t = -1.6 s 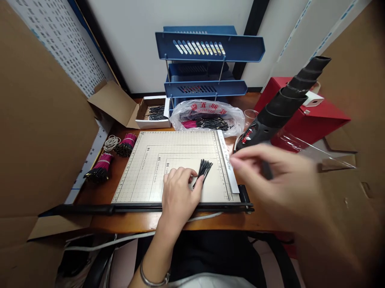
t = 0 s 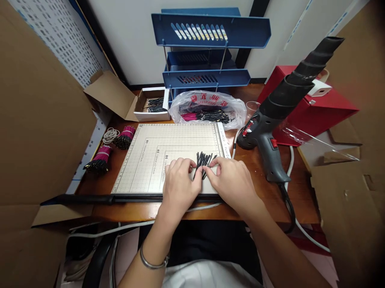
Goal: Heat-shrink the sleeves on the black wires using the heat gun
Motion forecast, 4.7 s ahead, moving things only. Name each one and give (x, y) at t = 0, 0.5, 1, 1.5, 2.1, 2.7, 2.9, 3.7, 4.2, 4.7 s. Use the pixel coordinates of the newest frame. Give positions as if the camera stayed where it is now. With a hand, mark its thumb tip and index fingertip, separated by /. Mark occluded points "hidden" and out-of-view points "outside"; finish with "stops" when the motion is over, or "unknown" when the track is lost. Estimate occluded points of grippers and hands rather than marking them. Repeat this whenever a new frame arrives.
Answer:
bundle of short black wires: (204, 163) (205, 164) (204, 164) (203, 164) (202, 166) (200, 166) (197, 161) (194, 164) (147, 100) (153, 102)
left hand: (198, 169)/(196, 171) (196, 168)/(196, 171) (197, 169)/(196, 171) (194, 168)/(194, 171) (193, 166)/(193, 171) (202, 172)/(195, 166) (193, 167)/(191, 164) (180, 166)/(185, 173) (141, 107)/(142, 109) (152, 110)/(153, 107)
right hand: (208, 167)/(212, 168) (211, 169)/(211, 174) (208, 169)/(209, 172) (209, 166)/(210, 169) (208, 166)/(210, 170) (219, 169)/(214, 171) (225, 170)/(223, 174) (234, 175)/(233, 181) (240, 178)/(240, 183) (243, 183)/(243, 182)

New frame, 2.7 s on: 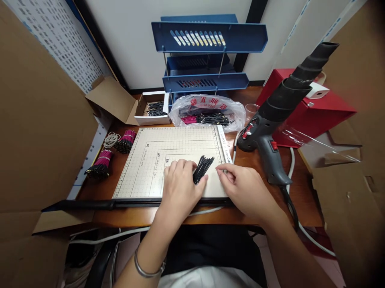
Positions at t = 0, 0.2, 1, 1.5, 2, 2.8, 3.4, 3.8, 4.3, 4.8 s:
bundle of short black wires: (201, 169) (198, 164) (195, 167) (148, 105) (154, 107) stops
left hand: (203, 176)/(196, 169) (195, 170)/(192, 167) (181, 170)/(186, 177) (142, 112)/(143, 113) (153, 114)/(154, 111) (155, 102)/(153, 101) (152, 99)/(151, 103) (200, 115)/(192, 117) (214, 121)/(213, 116) (208, 115)/(212, 116)
right hand: (221, 172)/(215, 174) (226, 174)/(224, 178) (235, 178)/(235, 184) (241, 181)/(242, 186) (245, 186)/(244, 185) (241, 188)/(239, 186) (243, 189)/(241, 187) (224, 186)/(234, 169) (229, 185)/(240, 171) (231, 184)/(241, 171)

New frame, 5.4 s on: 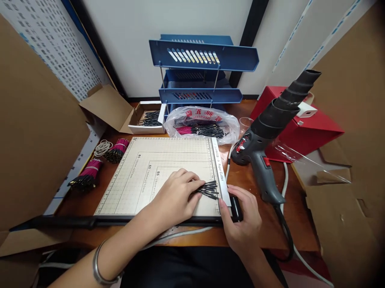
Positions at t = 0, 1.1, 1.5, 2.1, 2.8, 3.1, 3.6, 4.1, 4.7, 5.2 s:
small bunch of black wires: hidden (209, 127) (207, 163) (205, 172) hidden hidden hidden hidden hidden hidden
left hand: (201, 195)/(209, 188) (208, 127)/(207, 126) (197, 161)/(200, 164) (201, 198)/(208, 180) (212, 216)/(207, 189) (208, 209)/(204, 185) (210, 210)/(205, 187) (212, 213)/(206, 189) (220, 215)/(212, 186) (217, 221)/(214, 195)
right hand: (223, 201)/(228, 190) (223, 200)/(227, 193) (223, 201)/(227, 194) (221, 203)/(225, 196) (219, 204)/(216, 194) (220, 203)/(219, 190) (217, 191)/(215, 187) (217, 186)/(214, 186) (219, 186)/(216, 187) (221, 192)/(218, 193)

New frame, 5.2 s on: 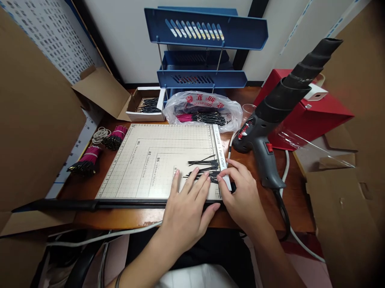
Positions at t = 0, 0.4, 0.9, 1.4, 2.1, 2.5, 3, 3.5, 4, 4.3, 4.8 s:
bundle of sleeved black wires: (203, 170) (205, 170) (207, 168) (210, 169) (205, 169) (206, 169) (209, 168) (209, 168) (207, 168) (206, 168) (210, 169)
left hand: (217, 204)/(214, 180) (201, 177)/(202, 177) (207, 174)/(205, 178) (210, 173)/(210, 177) (207, 183)/(205, 187) (206, 176)/(205, 180) (208, 172)/(208, 175) (211, 177)/(209, 165) (219, 192)/(212, 168) (222, 189)/(211, 164) (224, 179)/(212, 158)
right hand: (221, 178)/(218, 179) (220, 178)/(218, 179) (220, 178)/(217, 178) (226, 176)/(222, 168) (219, 186)/(218, 165) (219, 179)/(220, 161) (217, 177)/(217, 161) (216, 178)/(215, 166) (216, 179)/(216, 169) (218, 179)/(217, 166) (219, 180)/(216, 164)

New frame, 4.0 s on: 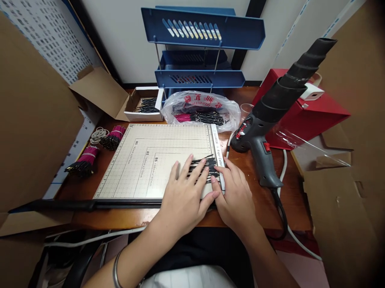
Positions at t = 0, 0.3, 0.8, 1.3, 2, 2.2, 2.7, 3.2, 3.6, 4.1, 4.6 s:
left hand: (217, 191)/(210, 168) (219, 188)/(208, 164) (221, 179)/(210, 157) (222, 180)/(211, 158) (220, 178)/(207, 158) (223, 179)/(209, 157) (210, 157)/(210, 157) (210, 155)/(212, 159) (214, 179)/(214, 161) (219, 184)/(216, 162) (221, 183)/(218, 161)
right hand: (214, 178)/(213, 169) (215, 178)/(214, 166) (217, 180)/(214, 164) (215, 179)/(213, 162) (214, 179)/(212, 164) (216, 180)/(213, 165) (218, 177)/(219, 162) (217, 178)/(219, 162) (220, 178)/(221, 161) stops

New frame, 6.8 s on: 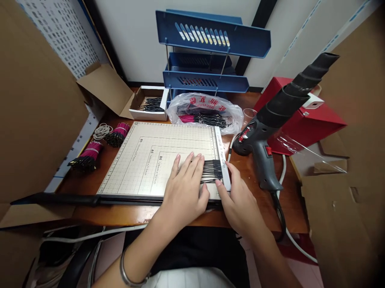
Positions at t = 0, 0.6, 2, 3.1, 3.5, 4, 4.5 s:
left hand: (205, 183)/(205, 158) (214, 207)/(207, 182) (214, 205)/(207, 178) (215, 208)/(205, 178) (216, 209)/(207, 179) (205, 183)/(203, 156) (213, 181)/(210, 158)
right hand: (221, 180)/(224, 164) (221, 179)/(224, 162) (219, 177)/(223, 163) (221, 176)/(224, 162) (220, 173)/(225, 161) (221, 162)/(217, 155) (218, 163)/(216, 164)

